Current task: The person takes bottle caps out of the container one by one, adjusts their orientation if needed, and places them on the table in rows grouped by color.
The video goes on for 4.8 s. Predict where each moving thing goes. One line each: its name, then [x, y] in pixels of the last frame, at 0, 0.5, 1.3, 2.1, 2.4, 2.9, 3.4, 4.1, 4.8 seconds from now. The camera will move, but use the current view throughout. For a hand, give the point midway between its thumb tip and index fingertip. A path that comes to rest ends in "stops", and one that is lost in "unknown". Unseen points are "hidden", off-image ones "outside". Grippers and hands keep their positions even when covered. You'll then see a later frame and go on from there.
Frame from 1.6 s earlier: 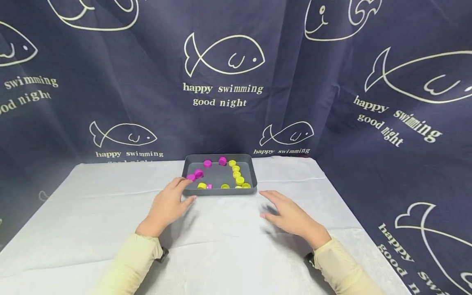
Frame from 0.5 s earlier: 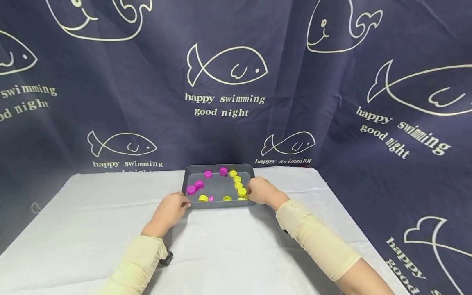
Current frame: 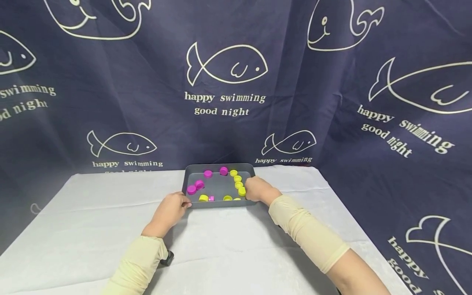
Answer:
yellow bottle cap: hidden hidden [250, 192] [263, 219] stops
right hand: [254, 197] [254, 197] [252, 191] [268, 223] [268, 225] [267, 225] [262, 213] [242, 188] [241, 189]

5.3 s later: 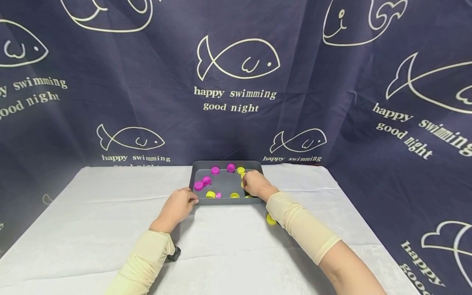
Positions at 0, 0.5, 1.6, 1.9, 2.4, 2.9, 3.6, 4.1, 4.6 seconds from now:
yellow bottle cap: [243, 184] [244, 181] [256, 200] [254, 213] [255, 218] stops
right hand: [248, 189] [249, 186] [257, 205] [259, 217] [262, 222] [260, 223] [251, 201] [238, 194] [235, 197]

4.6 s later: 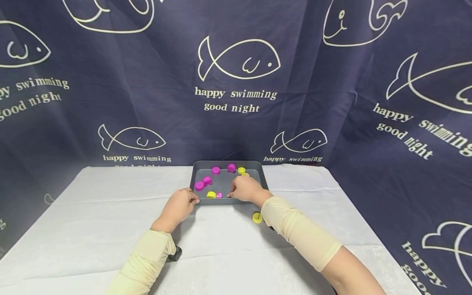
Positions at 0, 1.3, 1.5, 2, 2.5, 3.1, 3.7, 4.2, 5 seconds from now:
yellow bottle cap: hidden [234, 188] [234, 187] [242, 197] [238, 215] [241, 219] stops
right hand: [235, 197] [234, 188] [236, 185] [242, 195] [241, 218] [245, 224] [244, 212] [254, 180] [250, 180]

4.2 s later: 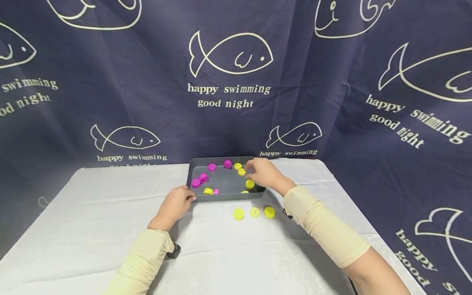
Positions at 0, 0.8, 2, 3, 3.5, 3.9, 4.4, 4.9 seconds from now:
yellow bottle cap: [241, 172] [240, 170] [240, 170] [229, 209] [227, 214] stops
right hand: [250, 175] [246, 175] [241, 171] [232, 211] [232, 219] [232, 219] [240, 189] [246, 192]

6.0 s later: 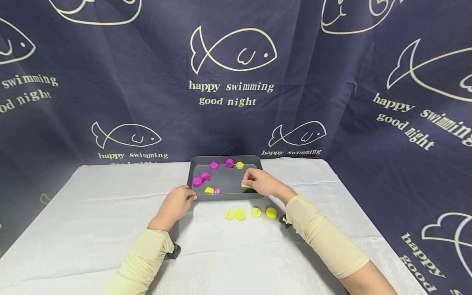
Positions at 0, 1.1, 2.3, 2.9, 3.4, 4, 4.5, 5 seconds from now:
yellow bottle cap: [245, 184] [284, 209] [284, 214] stops
yellow bottle cap: [240, 165] [240, 165] [240, 165] [240, 165] [237, 165] [237, 166] [240, 160] [251, 200]
right hand: [248, 184] [287, 213] [269, 184] [244, 164] [245, 168] [245, 168] [242, 161] [253, 203]

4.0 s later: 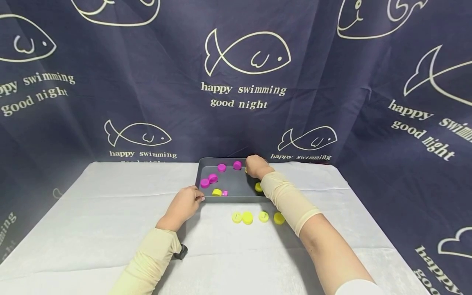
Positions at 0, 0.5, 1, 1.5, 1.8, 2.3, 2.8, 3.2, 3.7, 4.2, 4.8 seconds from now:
yellow bottle cap: [246, 169] [249, 162] [259, 203] [262, 237] stops
yellow bottle cap: [259, 188] [259, 188] [259, 188] [259, 188] [259, 188] [259, 188] [259, 188] [259, 188] [259, 186] [259, 185] [272, 194]
right hand: [254, 171] [251, 163] [262, 207] [268, 241] [269, 244] [269, 243] [260, 207] [260, 180] [263, 187] [262, 187] [274, 195]

